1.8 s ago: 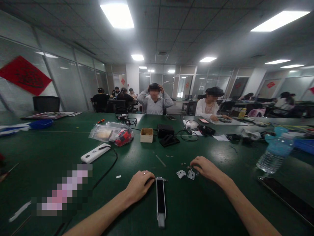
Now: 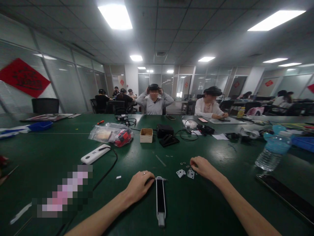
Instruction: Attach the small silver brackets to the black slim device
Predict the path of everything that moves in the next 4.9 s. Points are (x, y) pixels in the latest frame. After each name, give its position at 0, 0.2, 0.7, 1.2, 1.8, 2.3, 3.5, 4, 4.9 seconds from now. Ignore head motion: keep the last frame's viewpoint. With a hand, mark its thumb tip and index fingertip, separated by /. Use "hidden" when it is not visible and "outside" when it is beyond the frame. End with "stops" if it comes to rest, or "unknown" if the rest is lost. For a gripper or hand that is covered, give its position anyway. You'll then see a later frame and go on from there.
left hand: (153, 180)/(155, 181) (152, 180)/(155, 180) (153, 180)/(155, 180) (152, 180)/(155, 180) (152, 181)/(155, 176) (159, 184)/(157, 184) (151, 177)/(154, 175) (152, 180)/(154, 179) (154, 181)/(156, 180)
right hand: (193, 165)/(192, 167) (192, 167)/(189, 169) (191, 170)/(189, 170) (183, 165)/(182, 166) (166, 177)/(163, 178) (160, 181)/(160, 184) (167, 178)/(165, 178) (168, 181)/(165, 181) (167, 180)/(164, 181)

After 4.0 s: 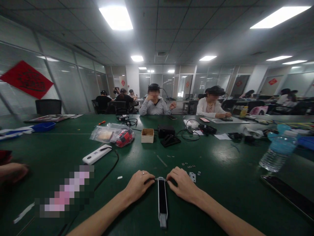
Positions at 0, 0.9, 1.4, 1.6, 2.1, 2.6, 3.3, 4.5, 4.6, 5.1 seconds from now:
right hand: (169, 181)/(167, 181) (168, 181)/(166, 181) (178, 167)/(175, 167) (190, 160)/(188, 160) (191, 166)/(189, 166) (192, 166)/(192, 167) (193, 165)/(195, 168) (192, 167)/(194, 169) (192, 168)/(194, 169) (188, 165)/(186, 165)

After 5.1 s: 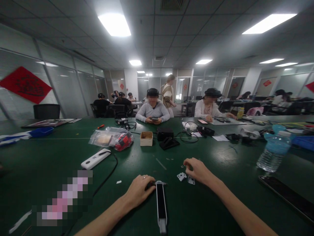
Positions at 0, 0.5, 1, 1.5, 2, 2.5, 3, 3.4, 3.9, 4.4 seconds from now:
right hand: (187, 168)/(185, 167) (167, 184)/(163, 183) (168, 184)/(166, 184) (168, 187)/(166, 185) (165, 186)/(164, 185) (183, 165)/(181, 165) (188, 166)/(187, 167) (190, 168)/(190, 169) (192, 170)/(191, 171) (190, 171)/(192, 175)

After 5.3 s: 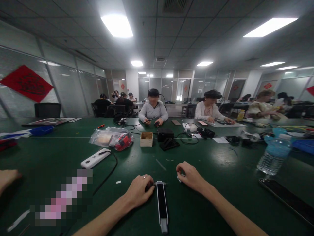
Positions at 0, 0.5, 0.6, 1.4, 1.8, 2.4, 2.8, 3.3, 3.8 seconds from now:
left hand: (153, 187)/(153, 186) (156, 189)/(159, 184) (157, 189)/(160, 185) (152, 185)/(154, 184) (150, 186)/(152, 185) (152, 185)/(154, 185) stops
right hand: (179, 173)/(177, 173) (163, 189)/(162, 187) (163, 188)/(163, 187) (168, 183)/(167, 184) (168, 185)/(166, 185) (168, 184)/(166, 184) (167, 184)/(166, 184) (179, 168)/(177, 168) (184, 167)/(182, 167)

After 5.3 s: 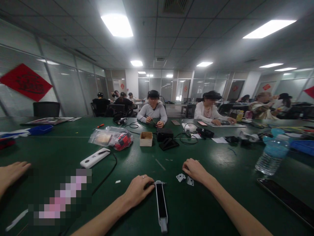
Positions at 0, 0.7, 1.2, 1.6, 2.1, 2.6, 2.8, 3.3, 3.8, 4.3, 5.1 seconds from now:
right hand: (184, 168)/(184, 170) (182, 165)/(183, 167) (170, 181)/(168, 183) (169, 184)/(167, 185) (168, 182)/(166, 183) (167, 184)/(166, 185) (167, 183)/(165, 184) (169, 181)/(168, 184) (167, 183)/(167, 185) (168, 186)/(168, 185) (166, 184)/(165, 184)

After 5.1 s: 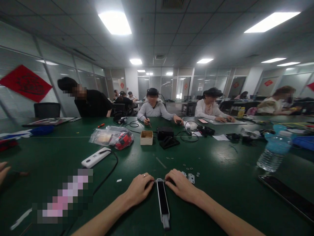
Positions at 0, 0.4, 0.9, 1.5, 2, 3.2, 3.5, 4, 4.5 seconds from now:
left hand: (152, 182)/(155, 183) (152, 182)/(155, 184) (152, 183)/(155, 183) (152, 184)/(155, 182) (150, 183)/(154, 177) (157, 185)/(160, 183) stops
right hand: (167, 182)/(165, 182) (167, 182)/(164, 181) (176, 172)/(173, 170) (188, 167)/(188, 169) (180, 165)/(179, 166) (161, 186)/(160, 185) (162, 186)/(160, 184) (162, 185)/(159, 186) (161, 185)/(161, 188)

